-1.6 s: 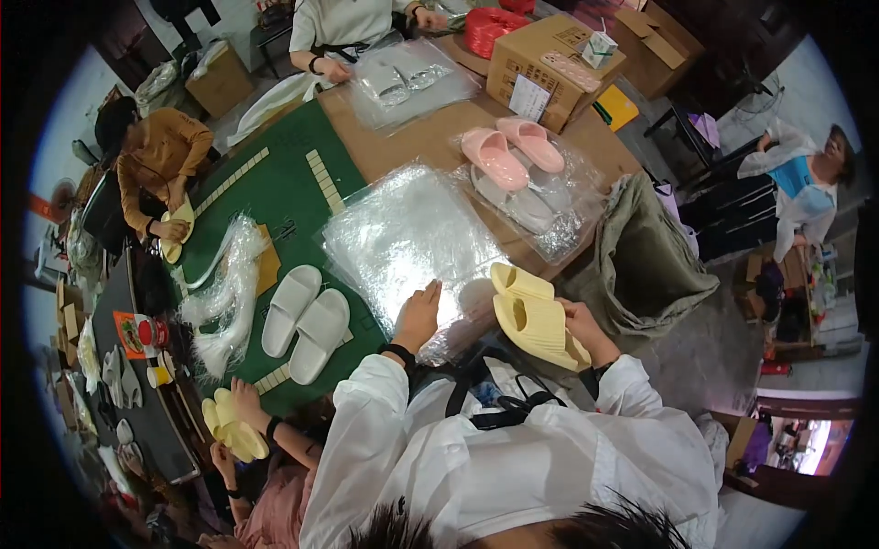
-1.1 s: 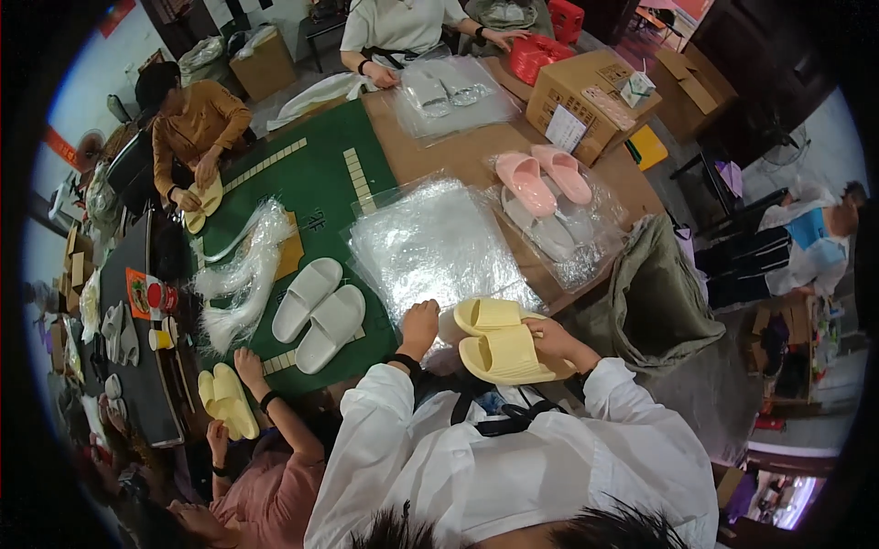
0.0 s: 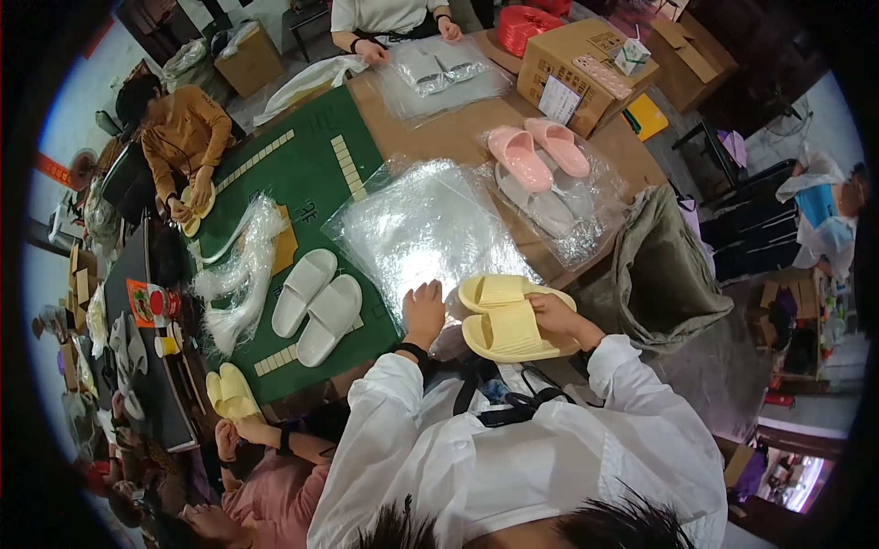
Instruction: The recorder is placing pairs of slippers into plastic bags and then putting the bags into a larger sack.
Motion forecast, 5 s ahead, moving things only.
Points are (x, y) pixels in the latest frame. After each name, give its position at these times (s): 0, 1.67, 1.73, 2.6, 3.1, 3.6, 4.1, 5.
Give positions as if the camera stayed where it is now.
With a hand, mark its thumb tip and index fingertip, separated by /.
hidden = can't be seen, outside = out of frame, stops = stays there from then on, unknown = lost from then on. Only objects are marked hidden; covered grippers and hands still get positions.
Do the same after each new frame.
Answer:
pair of yellow slippers: (511, 317) (424, 216) (422, 219) (606, 244) (665, 282) (637, 294) hidden hidden
clear plastic bag: (429, 250) (422, 209) (420, 214) (631, 259) (676, 285) hidden hidden hidden
bagged pink slippers: (538, 154) (538, 154) (538, 154) (538, 154) (538, 154) (538, 154) (532, 159) (572, 145)
bagged grey slippers: (549, 206) (549, 206) (549, 206) (549, 206) (549, 206) (549, 206) (545, 208) (583, 193)
large green woven sack: (665, 274) (665, 274) (665, 274) (665, 274) (662, 286) (666, 266) (665, 252) (680, 248)
left hand: (443, 305)/(439, 284) (399, 296)/(384, 266) (401, 297)/(382, 264) (621, 318)/(651, 302) (602, 324)/(622, 307) (608, 340)/(609, 329) (606, 333)/(608, 322) (604, 333)/(600, 331)
right hand: (525, 317)/(515, 308) (432, 248)/(436, 226) (428, 240)/(432, 223) (640, 290)/(657, 263) (690, 301)/(695, 282) (589, 221)/(623, 194) (552, 198)/(581, 226) (621, 163)/(615, 158)

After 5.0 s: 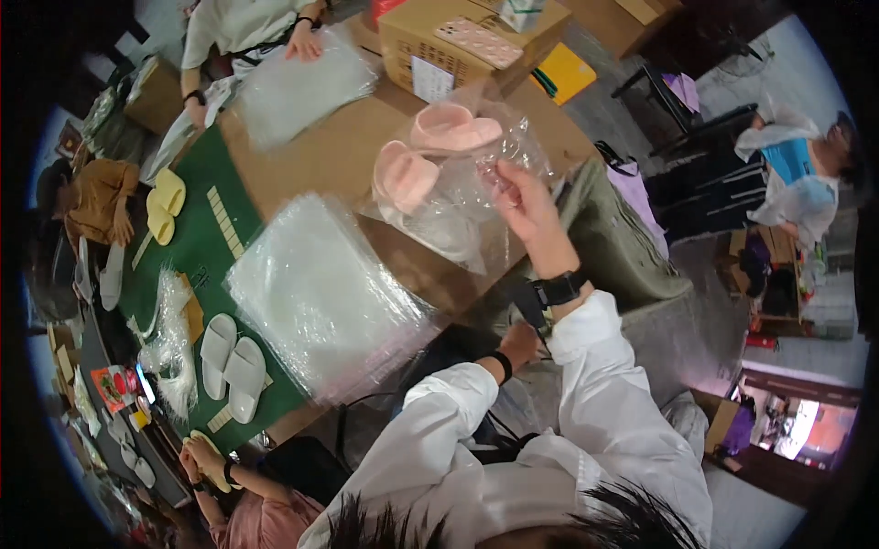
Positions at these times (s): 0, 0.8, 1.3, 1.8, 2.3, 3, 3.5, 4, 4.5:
bagged pink slippers: (434, 154) (591, 287) (582, 301) hidden hidden hidden hidden hidden hidden
bagged grey slippers: (456, 217) (607, 331) hidden hidden hidden hidden hidden hidden hidden
pair of light grey slippers: (232, 366) (232, 366) (232, 366) (232, 366) (241, 364) (289, 296) (345, 298) (353, 297) (391, 344)
large green woven sack: (611, 247) (583, 269) (579, 270) (595, 261) stops
left hand: (530, 348)/(526, 344) (546, 342)/(544, 341) (551, 353)/(555, 350) (418, 325)/(405, 302) (252, 352)/(237, 353) (305, 320)/(295, 311) (358, 346)/(359, 343) (362, 384)/(365, 367) (352, 358)/(349, 334)
right hand: (505, 164)/(497, 158) (649, 274)/(652, 274) (602, 276)/(604, 276) (577, 260)/(585, 245) (350, 366)/(345, 351) (354, 299)/(345, 256) (379, 269)/(378, 246) (359, 319)/(356, 298) (429, 330)/(407, 323)

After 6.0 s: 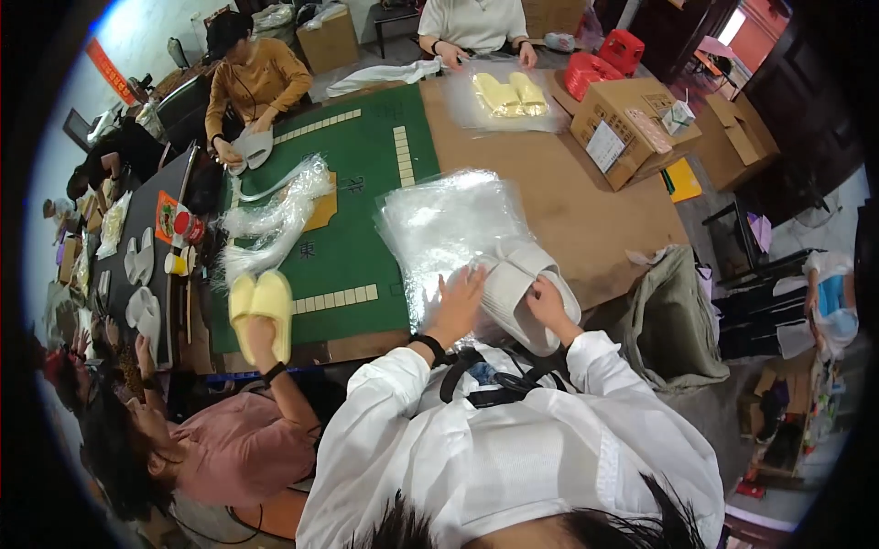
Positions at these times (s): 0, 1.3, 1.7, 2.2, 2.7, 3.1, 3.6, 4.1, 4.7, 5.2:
pair of light grey slippers: (529, 294) (499, 271) (495, 282) (502, 285) (508, 272) (487, 245) (484, 226) (508, 216) (545, 192) (583, 207)
clear plastic bag: (457, 250) (467, 250) (472, 252) (476, 252) (490, 266) (482, 258) (485, 238) (510, 223) (551, 190) (585, 218)
pair of yellow slippers: (261, 313) (261, 313) (261, 313) (261, 313) (261, 313) (261, 313) (261, 313) (261, 313) (261, 313) (338, 254)
left hand: (469, 310)/(480, 273) (476, 296)/(492, 274) (456, 269)/(438, 245) (461, 258)/(463, 256) (471, 300)/(473, 298) (480, 299)/(483, 299) (484, 233)/(487, 233) (508, 221)/(508, 225) (388, 257)/(387, 248) (345, 255)/(330, 244)
right hand: (527, 296)/(529, 293) (510, 285)/(513, 278) (510, 286)/(512, 281) (512, 287)/(516, 282) (514, 267)/(517, 262) (499, 253)/(503, 229) (512, 262)/(514, 234) (543, 200)/(548, 196) (592, 181)/(587, 176) (576, 289)/(581, 288)

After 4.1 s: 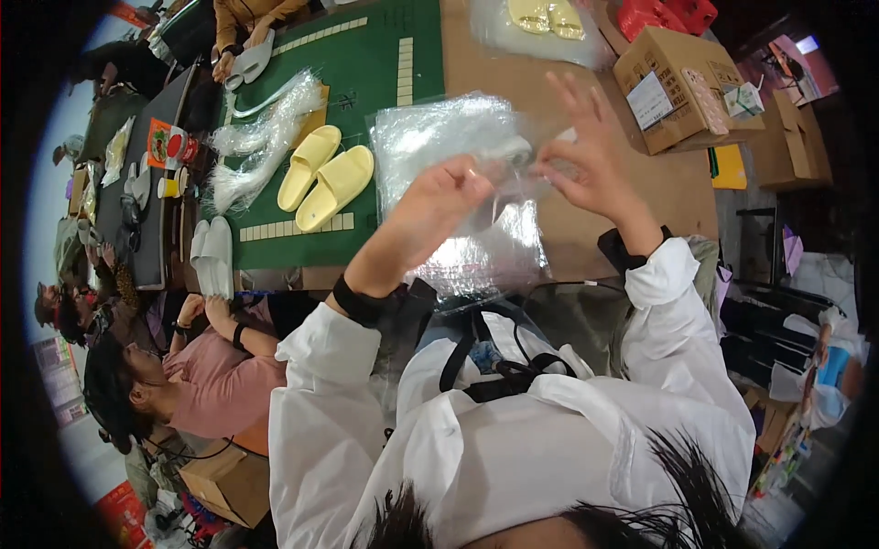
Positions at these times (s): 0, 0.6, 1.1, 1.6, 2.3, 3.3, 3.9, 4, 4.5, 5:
pair of light grey slippers: (501, 172) (563, 146) (611, 172) stops
clear plastic bag: (501, 181) (571, 145) (610, 186) stops
pair of yellow slippers: (324, 178) (324, 178) (329, 176) (339, 145) (452, 191) (454, 194) (492, 166) (517, 180) (571, 256) (557, 275)
left hand: (485, 188)/(485, 192) (365, 192)/(369, 179) (336, 176)/(323, 162) (340, 141)/(340, 136) (466, 165)/(448, 147) (451, 297)/(454, 285) (449, 274)/(454, 262) (447, 261)/(454, 246) (461, 251)/(476, 227) (458, 256)/(465, 248)
right hand: (548, 163)/(555, 159) (623, 150)/(618, 141) (578, 263)/(584, 263) (526, 228)/(527, 217) (474, 232)/(481, 210) (442, 207)/(461, 181) (509, 184)/(506, 173) (533, 201)/(533, 182) (576, 276)/(580, 267) (569, 293)/(572, 283)

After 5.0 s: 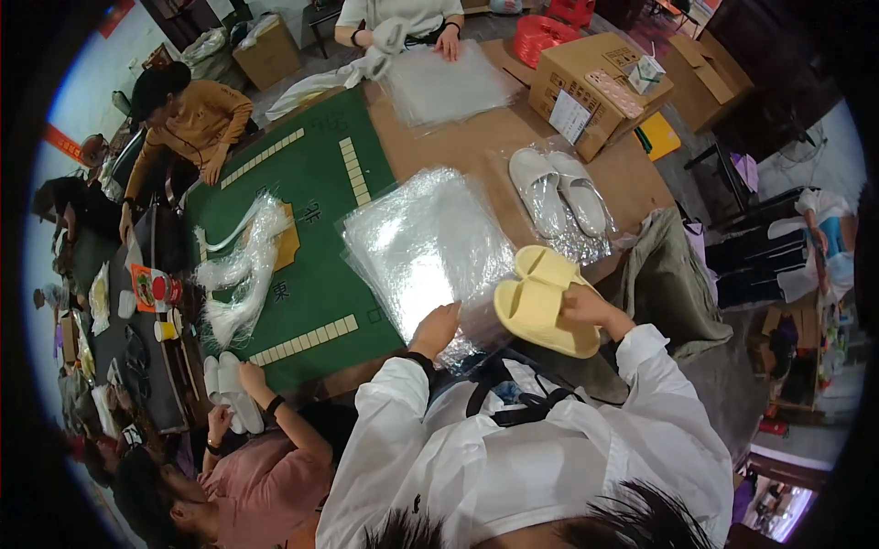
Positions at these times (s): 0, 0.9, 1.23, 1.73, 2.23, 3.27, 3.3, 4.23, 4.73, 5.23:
pair of yellow slippers: (547, 301) (525, 319) (526, 297) (508, 278) (489, 282) (436, 258) (436, 258) (436, 258) (436, 258) (458, 254)
clear plastic bag: (430, 264) (431, 260) (430, 260) (435, 259) (441, 251) (433, 275) (437, 278) (436, 286) (442, 273) (461, 261)
left hand: (456, 320)/(459, 311) (455, 293)/(455, 289) (463, 301)/(467, 283) (474, 304)/(479, 281) (476, 306)/(485, 284) (480, 278)/(484, 269) (483, 282)/(491, 276) (442, 303)/(446, 299) (444, 300)/(448, 291) (458, 306)/(451, 292)
right hand: (563, 312)/(562, 303) (536, 326)/(539, 321) (530, 308)/(533, 307) (504, 293)/(507, 287) (493, 296)/(494, 286) (490, 327)/(491, 321) (496, 342)/(496, 342) (431, 302)/(427, 330) (435, 269)/(434, 286) (498, 299)/(493, 289)

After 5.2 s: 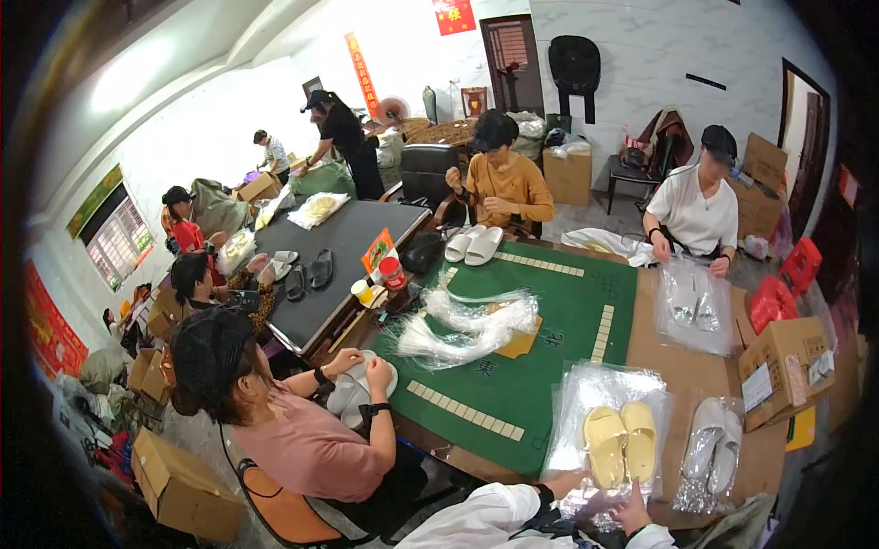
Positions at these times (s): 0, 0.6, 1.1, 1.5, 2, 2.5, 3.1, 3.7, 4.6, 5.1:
pair of yellow slippers: (619, 443) (621, 437) (649, 427) (622, 412) (619, 430) (674, 444) (724, 417) (720, 410) stops
clear plastic bag: (617, 450) (617, 450) (632, 447) (617, 437) (614, 448) (690, 436) (716, 434) (716, 424) stops
pair of light grey slippers: (361, 388) (361, 388) (361, 388) (361, 388) (361, 388) (361, 388) (361, 388) (361, 388) (486, 416) (505, 411)
left hand: (584, 480)/(587, 467) (603, 454)/(608, 456) (619, 423)/(635, 438) (621, 437)/(631, 441) (610, 451)/(621, 453) (561, 483)/(556, 485) (560, 478)/(563, 480) (517, 490)/(516, 487) (492, 415)/(498, 420) (534, 413)/(511, 406)
right hand: (621, 493)/(621, 484) (664, 434)/(653, 433) (695, 394)/(677, 404) (682, 404)/(670, 416) (670, 451)/(662, 457) (750, 385)/(738, 391) (715, 461)/(716, 460) (591, 482)/(594, 458) (584, 494)/(592, 475) (583, 496)/(590, 477)

